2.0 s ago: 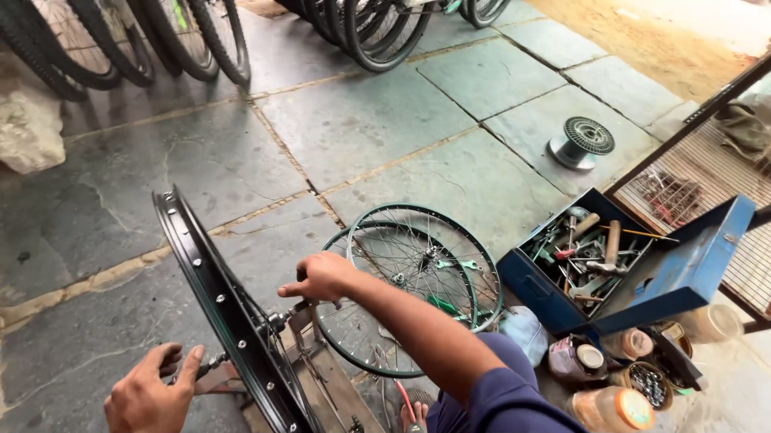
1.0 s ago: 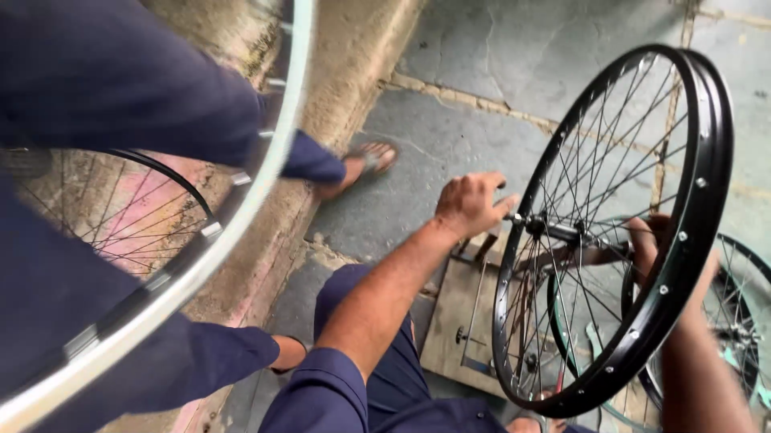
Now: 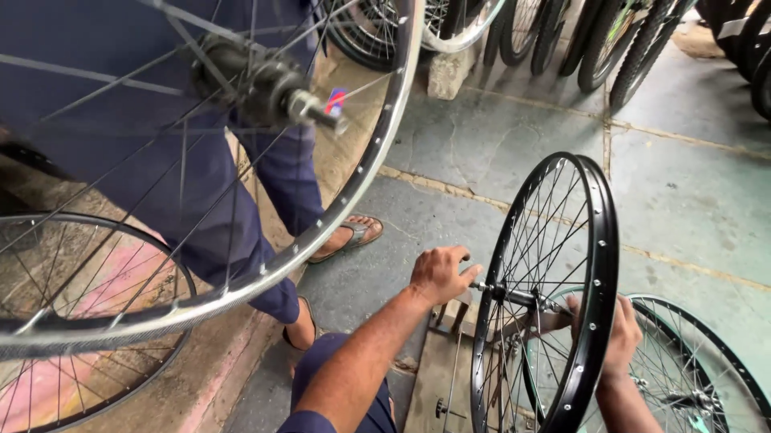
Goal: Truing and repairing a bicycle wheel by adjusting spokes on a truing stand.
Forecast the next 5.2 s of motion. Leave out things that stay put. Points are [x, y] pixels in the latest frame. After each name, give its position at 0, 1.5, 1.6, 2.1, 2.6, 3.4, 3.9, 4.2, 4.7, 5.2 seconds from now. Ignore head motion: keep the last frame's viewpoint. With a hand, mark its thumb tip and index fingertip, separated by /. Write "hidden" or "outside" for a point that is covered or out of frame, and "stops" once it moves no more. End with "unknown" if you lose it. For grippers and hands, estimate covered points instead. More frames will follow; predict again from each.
black spoked bicycle wheel: [540, 301] [540, 301] [540, 301] [540, 301] [540, 301] [540, 301] [554, 294] [558, 294] [538, 287] [535, 287]
left hand: [479, 273]/[467, 264] [477, 264]/[465, 256] [477, 264]/[465, 258] [478, 262]/[468, 254] [473, 262]/[462, 257] [471, 261]/[463, 257] [526, 275]/[519, 242] [531, 351]/[554, 321] outside/[472, 421] outside/[478, 431]
right hand: [573, 301]/[586, 305] [568, 298]/[579, 312] [566, 304]/[585, 308] [588, 290]/[589, 293] [570, 288]/[580, 282] [567, 291]/[574, 294] [553, 304]/[550, 290] [551, 298]/[547, 289] [544, 293]/[544, 281] [544, 290]/[546, 287]

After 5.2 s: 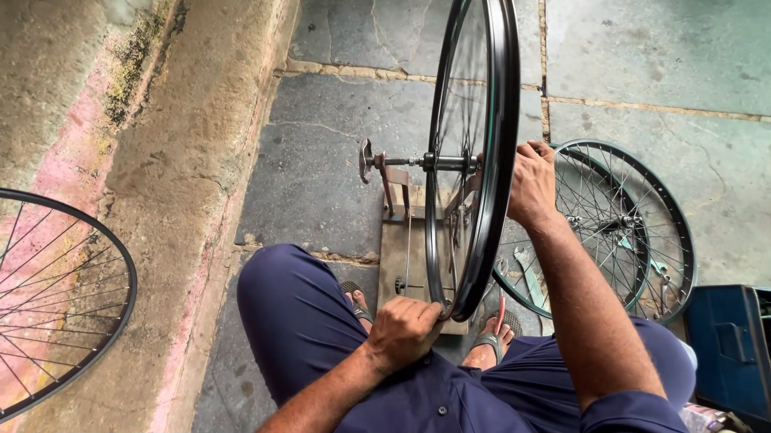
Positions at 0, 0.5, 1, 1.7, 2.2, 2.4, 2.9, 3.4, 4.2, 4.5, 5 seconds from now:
black spoked bicycle wheel: [467, 161] [471, 163] [465, 160] [475, 140] [475, 140] [475, 140] [475, 140] [475, 140] [475, 140] [475, 140] [476, 148]
left hand: [446, 319]/[437, 309] [450, 328]/[441, 312] [437, 314]/[433, 300] [431, 218]/[419, 201] [398, 140]/[388, 152] [402, 148]/[388, 159] [405, 136]/[395, 145] [398, 134]/[392, 141] [395, 128]/[391, 135] [410, 124]/[395, 121] [449, 251]/[471, 233]
right hand: [484, 165]/[486, 162] [489, 167]/[490, 166] [516, 214]/[535, 202] [494, 251]/[496, 249] [506, 149]/[518, 152] [503, 142]/[518, 154] [508, 139]/[522, 144] [507, 137]/[525, 152] [503, 136]/[526, 142] [513, 129]/[523, 140] [531, 136]/[522, 141]

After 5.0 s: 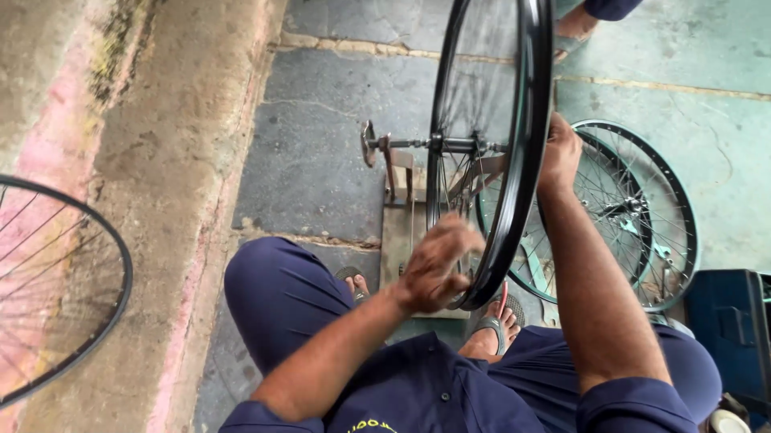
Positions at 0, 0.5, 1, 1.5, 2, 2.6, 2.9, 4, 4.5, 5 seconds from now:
black spoked bicycle wheel: [484, 144] [477, 148] [483, 152] [509, 145] [484, 161] [478, 156] stops
flat silver double-ended wrench: [534, 267] [534, 267] [534, 267] [534, 267] [534, 267] hidden hidden [618, 328] [507, 283] [360, 257]
metal pliers: hidden hidden hidden hidden [473, 308] [464, 289] [466, 291] [630, 328] [538, 334] outside
left hand: [450, 258]/[474, 234] [416, 296]/[421, 272] [436, 310]/[431, 289] [427, 308]/[429, 290] [414, 305]/[412, 301] [413, 306]/[406, 301] [417, 310]/[401, 306] [559, 423]/[573, 322] [516, 372]/[532, 318] [406, 298]/[422, 267]
right hand: [542, 125]/[532, 130] [533, 123]/[528, 125] [470, 267]/[471, 266] [461, 287]/[481, 279] [481, 294]/[518, 293] [481, 295]/[487, 282] [476, 292]/[473, 296] [622, 350]/[606, 333] [514, 348]/[526, 335] outside/[760, 294]

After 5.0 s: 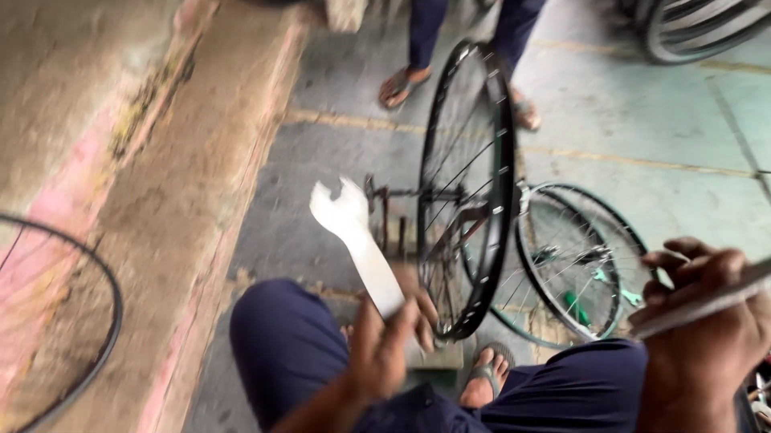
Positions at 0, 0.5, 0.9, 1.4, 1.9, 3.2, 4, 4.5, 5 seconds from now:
flat silver double-ended wrench: [367, 259] [374, 218] [459, 328] [440, 314] [623, 286] [599, 275] [538, 283] [498, 277] [497, 248]
metal pliers: [705, 303] [581, 245] [486, 295] [388, 309] [347, 269] [404, 231] [404, 232] [399, 231] [405, 231]
left hand: [405, 301]/[417, 277] [380, 246]/[396, 253] [424, 344]/[457, 352] [424, 344]/[434, 330] [366, 278]/[341, 238] [420, 264]/[409, 256] [422, 258]/[403, 230] [414, 259]/[405, 232] [419, 259]/[408, 238]
right hand: [705, 249]/[675, 276] [574, 262]/[566, 257] [485, 344]/[473, 322] [424, 374]/[444, 314] [691, 259]/[660, 272] [601, 249]/[589, 257] [524, 267]/[526, 251] [479, 250]/[486, 235] [482, 220]/[489, 229]

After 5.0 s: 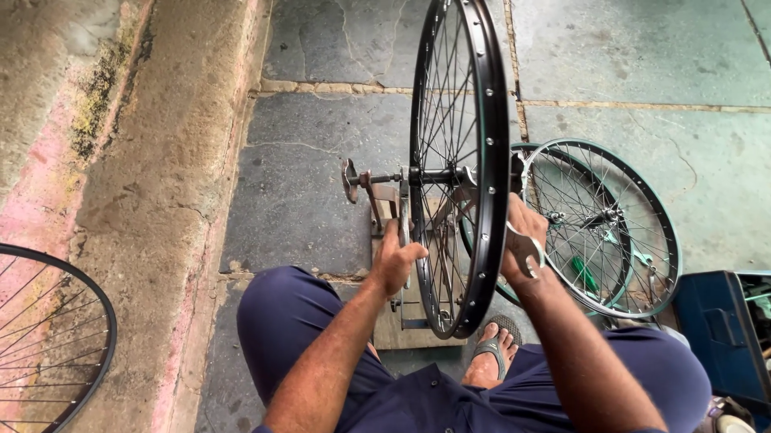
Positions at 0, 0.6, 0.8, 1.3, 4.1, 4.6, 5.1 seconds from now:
black spoked bicycle wheel: [457, 176] [457, 176] [457, 176] [457, 176] [457, 176] [470, 184] [471, 198]
flat silver double-ended wrench: [506, 229] [524, 119] [516, 96] [617, 165] hidden hidden hidden
metal pliers: [405, 216] [406, 218] [405, 217] [389, 240] hidden hidden hidden
left hand: [423, 249]/[408, 222] [422, 251]/[410, 225] [422, 251]/[412, 224] [413, 266]/[400, 240] [426, 236]/[417, 197] [445, 308]/[458, 253] [424, 335]/[425, 310]
right hand: [490, 203]/[497, 210] [511, 133]/[508, 143] [499, 115]/[498, 127] [590, 145]/[574, 151] unknown

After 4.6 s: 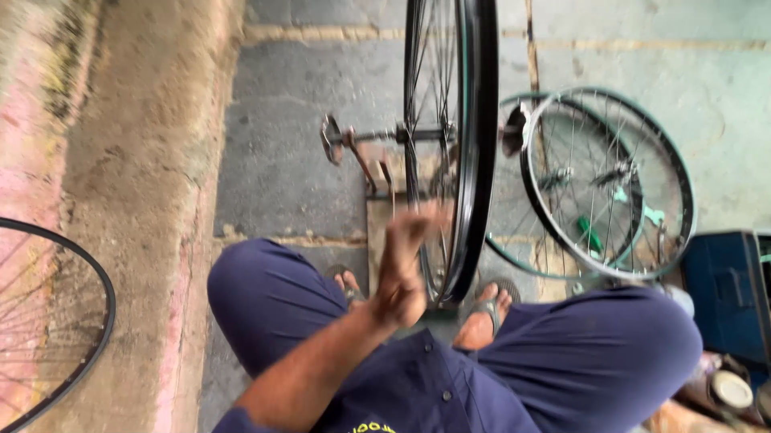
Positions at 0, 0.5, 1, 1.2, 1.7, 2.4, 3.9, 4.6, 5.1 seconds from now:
black spoked bicycle wheel: [446, 136] [456, 153] [468, 178] [473, 181] [470, 181] [470, 182] [465, 164] [453, 161] [453, 161]
left hand: [413, 271]/[431, 212] [405, 296]/[405, 271] [420, 308]/[418, 286] [422, 307]/[419, 287] [422, 303]/[420, 284] [406, 254]/[390, 230] [420, 265]/[391, 247] [410, 276]/[384, 261] [413, 276]/[388, 260]

